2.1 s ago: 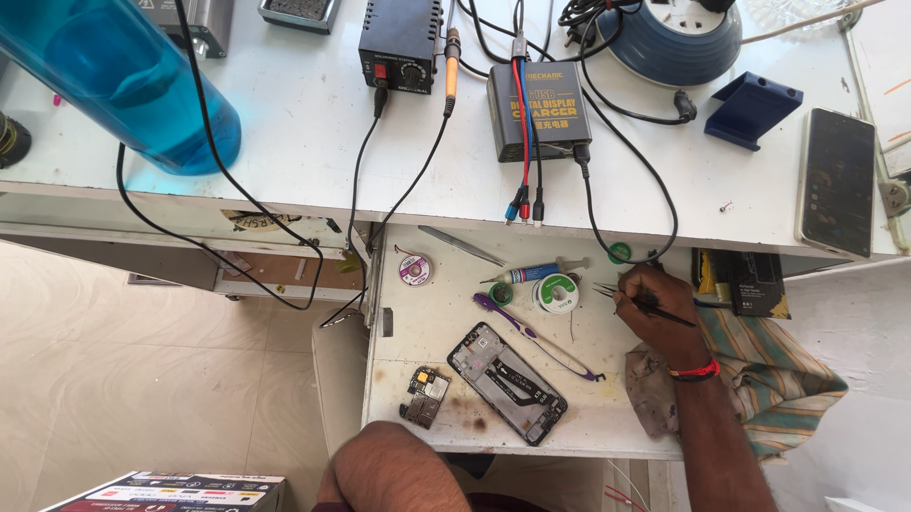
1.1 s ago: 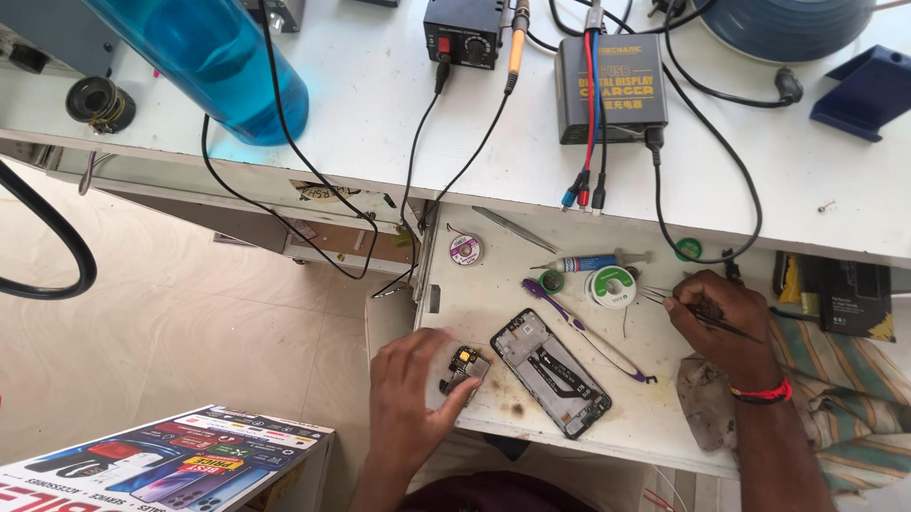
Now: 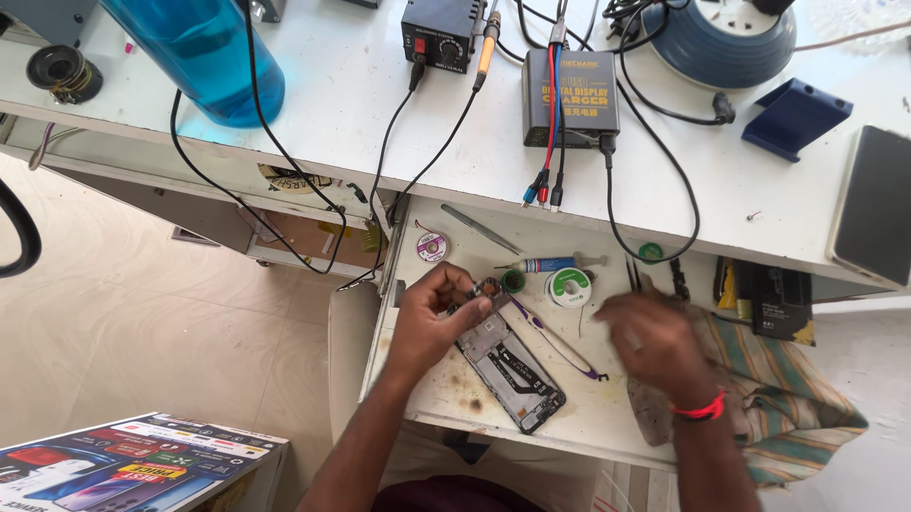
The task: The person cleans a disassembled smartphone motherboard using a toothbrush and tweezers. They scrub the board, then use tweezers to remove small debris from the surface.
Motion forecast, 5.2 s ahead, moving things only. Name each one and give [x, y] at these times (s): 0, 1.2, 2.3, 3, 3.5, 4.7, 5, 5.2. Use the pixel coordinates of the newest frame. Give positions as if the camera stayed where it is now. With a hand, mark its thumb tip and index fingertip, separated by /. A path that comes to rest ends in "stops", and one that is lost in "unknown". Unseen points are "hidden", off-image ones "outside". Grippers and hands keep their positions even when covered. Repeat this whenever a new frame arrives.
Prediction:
smartphone motherboard: [481, 292] [475, 306] [484, 319] [490, 325] [484, 322] [484, 315] stops
purple toothbrush: [549, 336] [559, 343] [546, 325] [551, 319] [548, 322] [551, 315] [523, 338] [524, 335]
left hand: [487, 308]/[472, 300] [477, 303]/[466, 296] [488, 338]/[484, 298] [488, 366]/[491, 299] [479, 365]/[487, 297] [472, 359]/[486, 286] stops
right hand: [615, 319]/[602, 316] [547, 353]/[535, 321] [534, 338]/[526, 299] [542, 335]/[538, 298] [540, 338]/[536, 302] [543, 334]/[536, 295] [525, 353]/[511, 317] [522, 355]/[511, 317]

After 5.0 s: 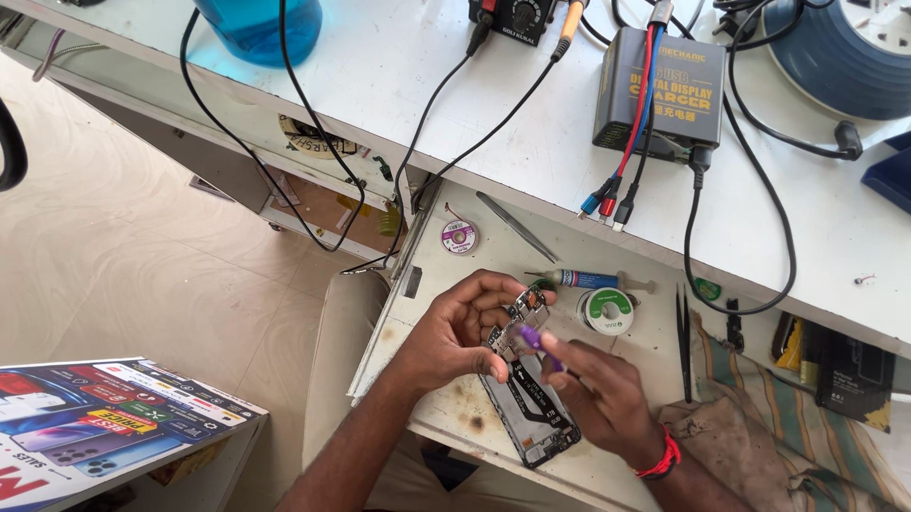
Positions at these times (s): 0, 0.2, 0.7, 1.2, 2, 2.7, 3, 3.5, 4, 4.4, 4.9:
smartphone motherboard: [518, 321] [519, 320] [519, 318] [510, 308] [511, 309] [508, 306] [510, 306] [510, 307] [512, 308] [519, 327] [521, 337]
purple toothbrush: [552, 358] [552, 356] [553, 367] [533, 371] [529, 371] [576, 366] [616, 348] [582, 347] stops
black tweezers: [683, 341] [683, 341] [683, 341] [683, 341] [683, 341] [683, 341] [683, 341] [683, 341] [630, 366] [590, 385] [532, 382]
left hand: [503, 374]/[521, 291] [503, 370]/[521, 291] [505, 364]/[516, 298] [502, 348]/[507, 288] [504, 346]/[507, 287] [497, 350]/[502, 286] [502, 350]/[504, 287] [503, 350]/[504, 287] [505, 353]/[505, 288] [500, 374]/[513, 263] [504, 380]/[535, 284]
right hand: [554, 377]/[547, 334] [551, 379]/[547, 333] [554, 389]/[547, 348] [557, 390]/[542, 365] [559, 392]/[541, 360] [580, 377]/[564, 341] [605, 347]/[612, 338] [620, 344]/[648, 357] [672, 343]/[685, 329] [590, 392]/[602, 362] [550, 393]/[545, 370]

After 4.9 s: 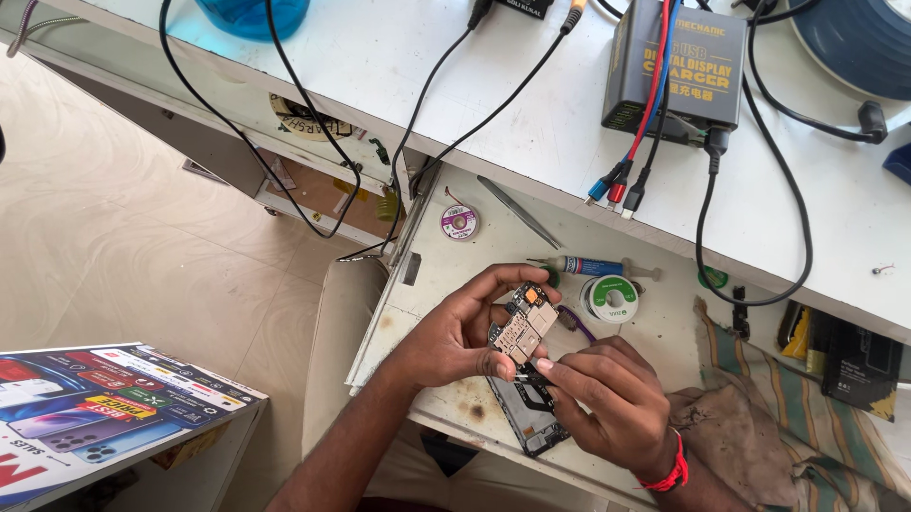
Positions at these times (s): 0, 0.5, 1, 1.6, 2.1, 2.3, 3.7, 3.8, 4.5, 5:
left hand: [507, 372]/[539, 271] [506, 374]/[540, 272] [504, 371]/[542, 273] [503, 371]/[541, 273] [503, 372]/[541, 275] [504, 370]/[541, 275] [506, 380]/[544, 280] [508, 382]/[545, 280] [516, 394]/[549, 287] [515, 395]/[550, 291]
right hand: [553, 383]/[548, 360] [553, 380]/[550, 362] [555, 381]/[553, 369] [557, 380]/[554, 365] [554, 382]/[552, 366] [559, 379]/[559, 366] [558, 384]/[554, 371] [559, 381]/[556, 365] [572, 389]/[560, 366] [568, 389]/[558, 367]

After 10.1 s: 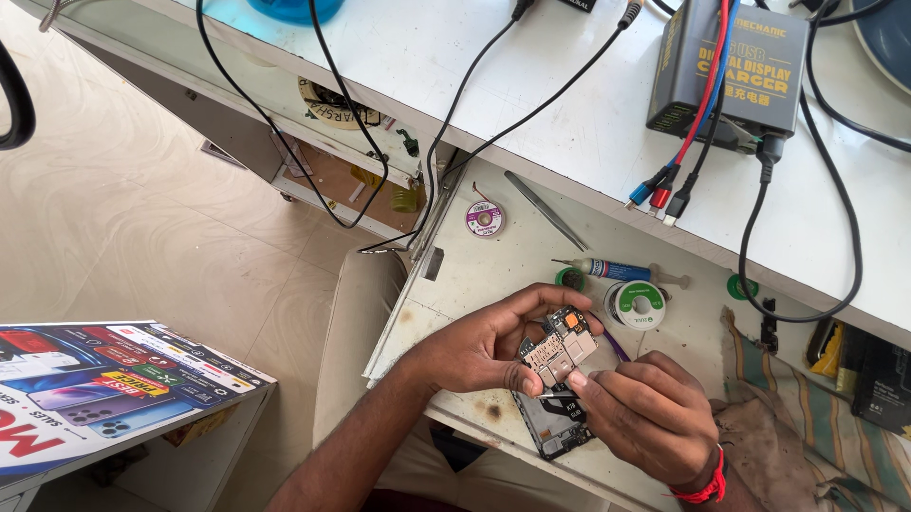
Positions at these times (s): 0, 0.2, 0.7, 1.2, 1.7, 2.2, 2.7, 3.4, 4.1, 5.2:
black tweezers: [569, 394] [569, 394] [571, 393] [569, 396] [570, 396] [570, 395] [571, 394] [574, 397] [655, 337] [677, 292]
right hand: [585, 399]/[582, 376] [587, 398]/[582, 376] [585, 395]/[580, 374] [583, 398]/[579, 376] [585, 397]/[580, 375] [583, 398]/[582, 377] [587, 399]/[582, 375] [592, 397]/[586, 378] [655, 342]/[649, 323] [681, 303]/[673, 288]

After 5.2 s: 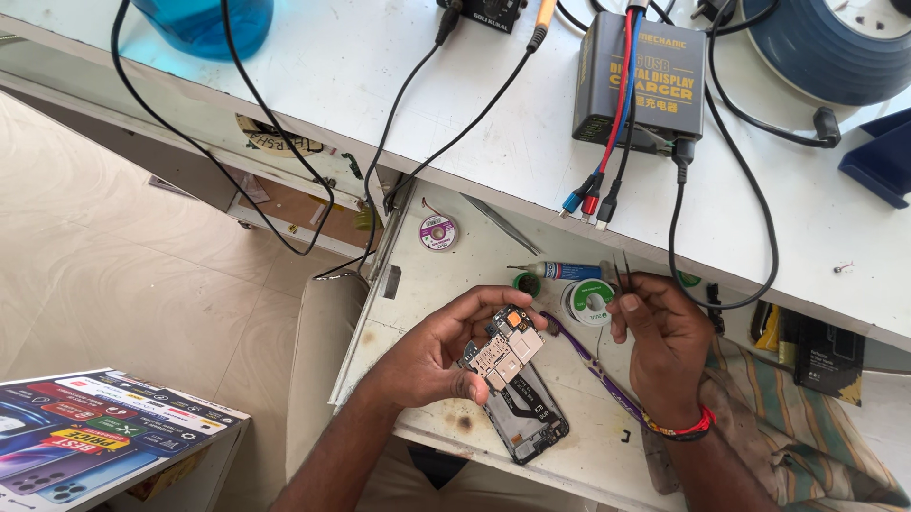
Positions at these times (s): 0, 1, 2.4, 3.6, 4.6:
black tweezers: [625, 289] hidden [614, 252] stops
right hand: [630, 299]/[622, 285] [670, 275]/[671, 258] [651, 267]/[652, 251] [653, 271]/[654, 255] [657, 268]/[660, 256]

